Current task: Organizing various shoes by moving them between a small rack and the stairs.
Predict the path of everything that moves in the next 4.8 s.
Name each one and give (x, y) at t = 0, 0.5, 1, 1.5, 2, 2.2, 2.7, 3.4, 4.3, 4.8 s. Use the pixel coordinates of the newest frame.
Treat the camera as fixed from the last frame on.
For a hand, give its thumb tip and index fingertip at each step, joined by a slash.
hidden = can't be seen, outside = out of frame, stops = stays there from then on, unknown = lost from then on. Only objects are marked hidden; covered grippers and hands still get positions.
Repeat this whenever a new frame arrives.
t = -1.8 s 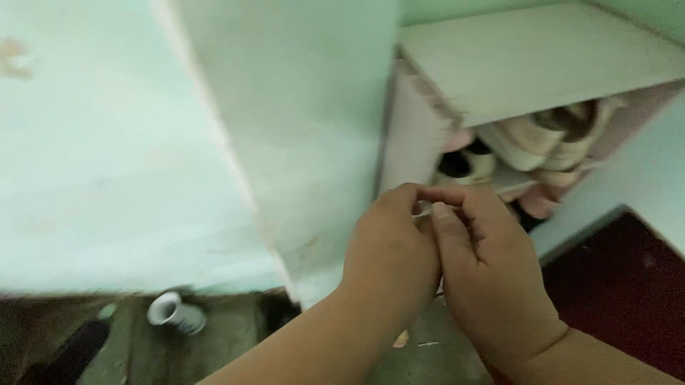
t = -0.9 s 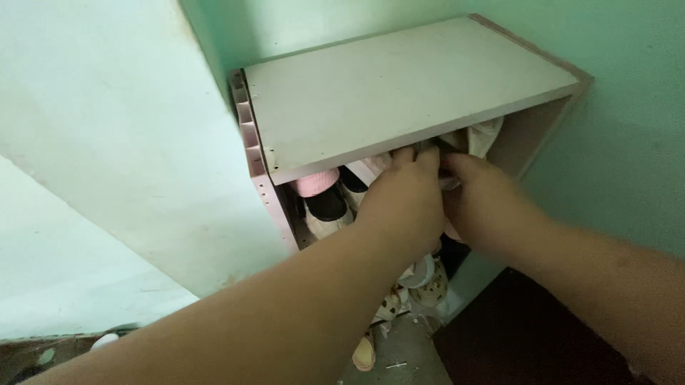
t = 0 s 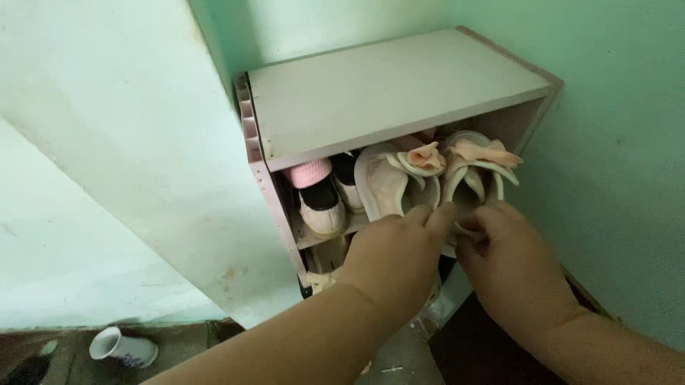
white shoe with peach bow: (396, 187) (365, 246) (245, 334) outside outside outside outside outside outside outside
white shoe with peach bow: (475, 176) (453, 235) (338, 295) (114, 366) outside outside outside outside outside outside
left hand: (425, 258)/(440, 213) (395, 347)/(416, 284) outside/(314, 361) outside outside outside outside outside outside outside
right hand: (454, 241)/(464, 228) (420, 306)/(435, 291) (338, 374)/(352, 360) outside outside outside outside outside outside outside

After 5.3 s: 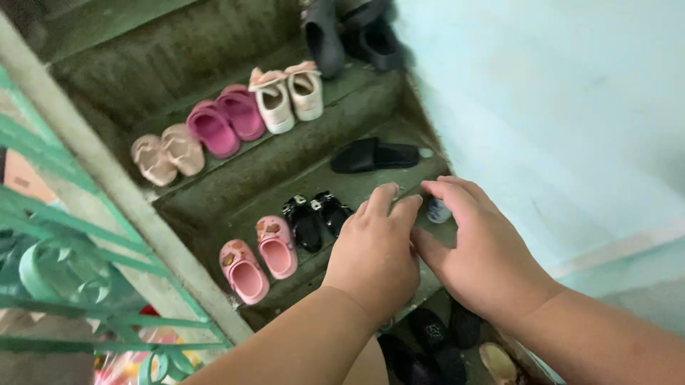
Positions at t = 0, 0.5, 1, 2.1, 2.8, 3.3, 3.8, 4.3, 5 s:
pink sandal with cherry cartoon charm: hidden hidden hidden hidden hidden hidden outside outside (454, 299)
pink sandal with cartoon charm: hidden hidden hidden outside hidden hidden outside outside (526, 303)
left hand: (405, 247)/(414, 199) (498, 281)/(517, 257) outside outside outside outside outside outside (436, 357)/(451, 363)
right hand: (416, 235)/(430, 183) (517, 295)/(545, 245) outside outside outside outside outside outside (479, 370)/(482, 347)

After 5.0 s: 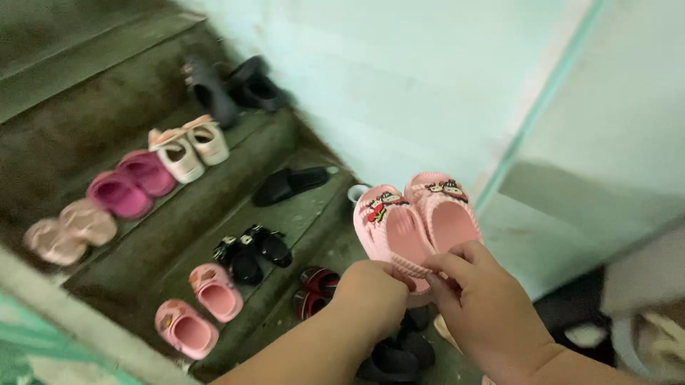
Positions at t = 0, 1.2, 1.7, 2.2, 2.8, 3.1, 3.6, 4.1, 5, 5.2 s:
pink sandal with cherry cartoon charm: (391, 230) (205, 244) (162, 259) (149, 273) (154, 266) (184, 279) (184, 279) hidden hidden hidden
pink sandal with cartoon charm: (444, 214) (240, 211) (187, 226) (177, 245) (194, 244) (217, 256) (217, 256) hidden hidden hidden
left hand: (399, 294)/(412, 295) (243, 273)/(243, 274) (193, 284)/(195, 276) (176, 285)/(168, 279) (198, 267)/(198, 262) (255, 229)/(257, 226) (420, 212)/(417, 213) outside outside outside
right hand: (429, 280)/(427, 263) (245, 260)/(232, 251) (202, 272)/(186, 264) (192, 273)/(168, 267) (214, 258)/(194, 237) (264, 231)/(251, 196) (430, 229)/(435, 197) outside outside outside

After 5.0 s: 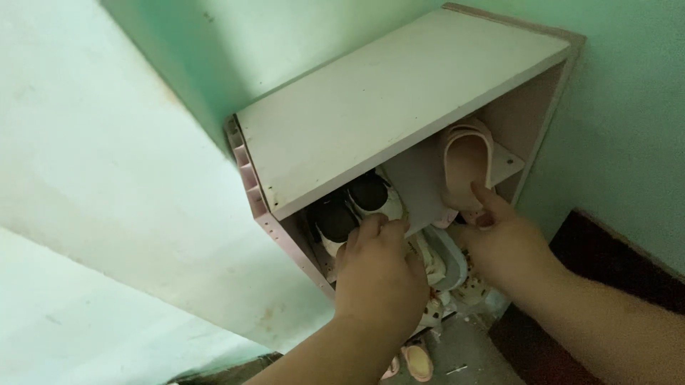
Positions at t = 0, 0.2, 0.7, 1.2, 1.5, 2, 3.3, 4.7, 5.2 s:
beige double-strap slipper: (468, 166) (466, 165) (474, 169) (470, 166) (463, 171) (441, 183) (427, 176) (427, 298) outside
beige double-strap slipper: hidden hidden (468, 118) (468, 118) (468, 118) (468, 118) (470, 197) (483, 279) (339, 367)
left hand: (409, 259)/(401, 224) (415, 252)/(412, 216) (463, 232)/(455, 216) (482, 213)/(460, 207) (447, 215)/(459, 215) (426, 201)/(432, 212) (425, 197)/(439, 217) (436, 354)/(427, 372) outside
right hand: (456, 232)/(480, 190) (460, 221)/(480, 191) (469, 204)/(477, 202) (482, 207)/(477, 215) (491, 192)/(491, 209) (488, 151)/(489, 144) (485, 210)/(502, 172) (490, 313)/(513, 281) outside/(377, 348)

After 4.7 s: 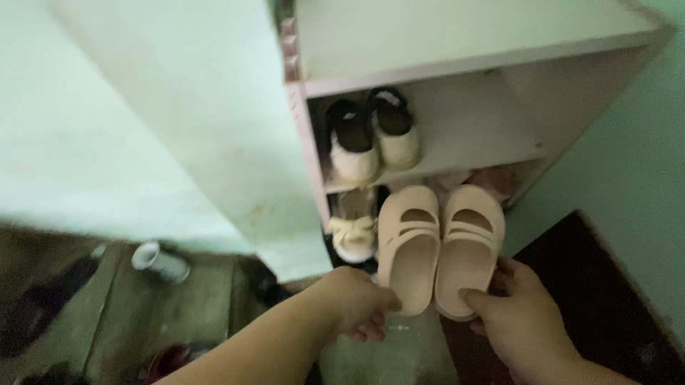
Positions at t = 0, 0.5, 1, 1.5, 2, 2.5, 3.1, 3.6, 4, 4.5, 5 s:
beige double-strap slipper: (408, 248) (257, 324) outside outside outside outside outside outside stops
beige double-strap slipper: (469, 251) (305, 285) (66, 362) outside outside outside outside outside stops
pair of cream and black shoes: (372, 134) (372, 134) (372, 134) (372, 134) (372, 134) (372, 134) (372, 134) (372, 134) (372, 134) (372, 134) (340, 139)
left hand: (396, 304)/(382, 318) outside outside outside outside outside outside outside (14, 322)/(37, 326) (224, 247)/(235, 265) (354, 188)/(345, 149)
right hand: (462, 285)/(495, 267) (322, 321)/(342, 285) outside/(117, 333) outside/(1, 375) outside outside outside outside outside/(30, 317) (229, 259)/(238, 265) (365, 192)/(383, 168)

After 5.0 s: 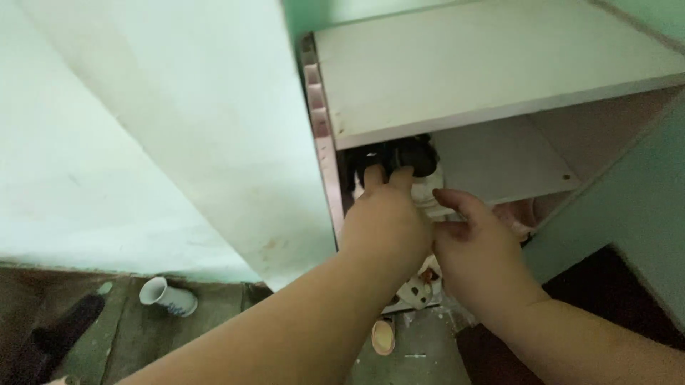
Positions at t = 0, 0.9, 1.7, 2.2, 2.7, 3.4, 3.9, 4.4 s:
pair of cream and black shoes: (394, 171) (416, 171) (410, 217) (357, 277) (303, 309) outside outside outside
left hand: (417, 223)/(403, 183) (419, 189)/(419, 179) (428, 259)/(423, 256) (370, 317)/(369, 312) (333, 340)/(333, 331) outside outside outside
right hand: (430, 227)/(440, 200) (465, 208)/(466, 208) (431, 241)/(414, 257) unknown

